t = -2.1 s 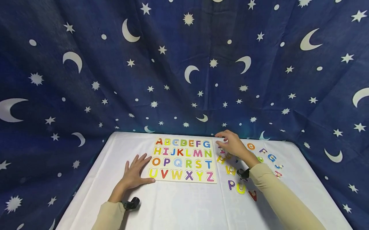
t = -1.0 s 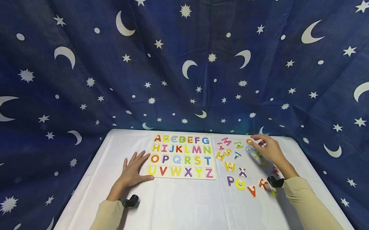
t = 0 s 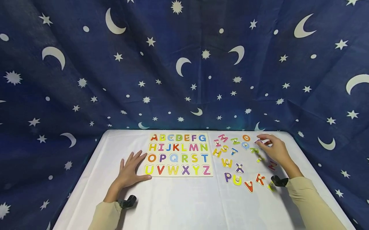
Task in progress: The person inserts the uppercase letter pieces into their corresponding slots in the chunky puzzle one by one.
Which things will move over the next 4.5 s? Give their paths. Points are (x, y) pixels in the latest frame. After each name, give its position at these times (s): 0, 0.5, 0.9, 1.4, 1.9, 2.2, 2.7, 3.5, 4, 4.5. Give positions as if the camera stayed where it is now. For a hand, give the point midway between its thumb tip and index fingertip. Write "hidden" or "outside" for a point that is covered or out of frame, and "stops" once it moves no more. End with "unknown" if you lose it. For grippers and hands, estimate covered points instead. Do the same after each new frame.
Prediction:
purple letter F piece: (258, 141) (258, 141) (258, 141) (258, 141) (258, 141) (258, 141) (258, 141) (258, 141) (241, 135) (208, 137)
right hand: (260, 140) (264, 140) (265, 142) (263, 142) (257, 139) (259, 140) (268, 136) (262, 143) (243, 135) (209, 136)

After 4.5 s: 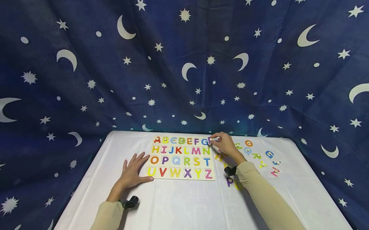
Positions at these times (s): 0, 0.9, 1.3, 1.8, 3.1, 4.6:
purple letter F piece: (210, 141) (197, 141) stops
blue letter G piece: (269, 155) (269, 155) (269, 155) (269, 155) (269, 154) (211, 140)
right hand: (212, 140) (197, 141) (198, 140) (229, 139) (273, 155) (213, 140)

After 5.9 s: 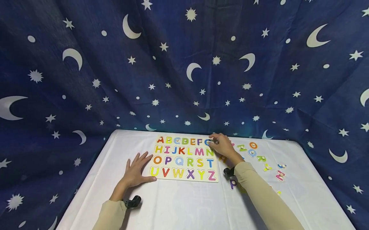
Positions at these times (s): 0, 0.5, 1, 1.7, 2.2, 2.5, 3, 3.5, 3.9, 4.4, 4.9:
yellow letter H piece: (222, 159) (222, 159) (222, 158) (221, 153) (197, 141) (178, 141) (159, 147) stops
right hand: (211, 141) (223, 154) (225, 160) (223, 155) (198, 142) (179, 142) (160, 148) (160, 149) (165, 144) (190, 140) (222, 142)

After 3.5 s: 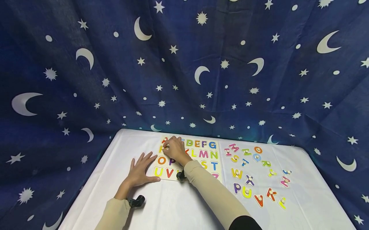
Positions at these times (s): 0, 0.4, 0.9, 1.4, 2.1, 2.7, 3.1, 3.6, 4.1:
pink letter I piece: (228, 152) (228, 152) (228, 152) (228, 152) (229, 153) (226, 150) (205, 145) (178, 150) (171, 150)
right hand: (164, 150) (169, 145) (194, 143) (227, 147) (230, 152) (227, 150) (205, 145) (177, 148) (172, 152)

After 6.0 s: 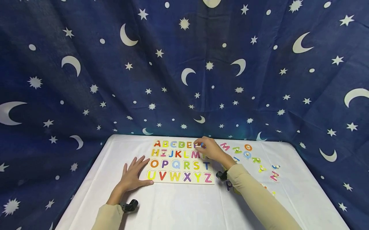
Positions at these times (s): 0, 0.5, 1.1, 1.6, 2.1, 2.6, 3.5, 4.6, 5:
blue letter J piece: (276, 167) (276, 167) (276, 167) (276, 167) (275, 167) (272, 165) (220, 144) (171, 154) (171, 154)
right hand: (196, 147) (222, 144) (270, 147) (281, 166) (281, 168) (277, 164) (221, 144) (173, 153) (172, 154)

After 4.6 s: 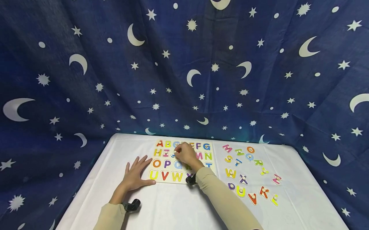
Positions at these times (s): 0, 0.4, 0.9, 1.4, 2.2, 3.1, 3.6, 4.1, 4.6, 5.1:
red letter K piece: (264, 192) (264, 192) (264, 192) (264, 192) (264, 192) (264, 191) (264, 191) (245, 169) (206, 152) (182, 153)
right hand: (175, 154) (175, 155) (176, 152) (191, 148) (234, 159) (263, 192) (266, 193) (245, 169) (205, 151) (184, 151)

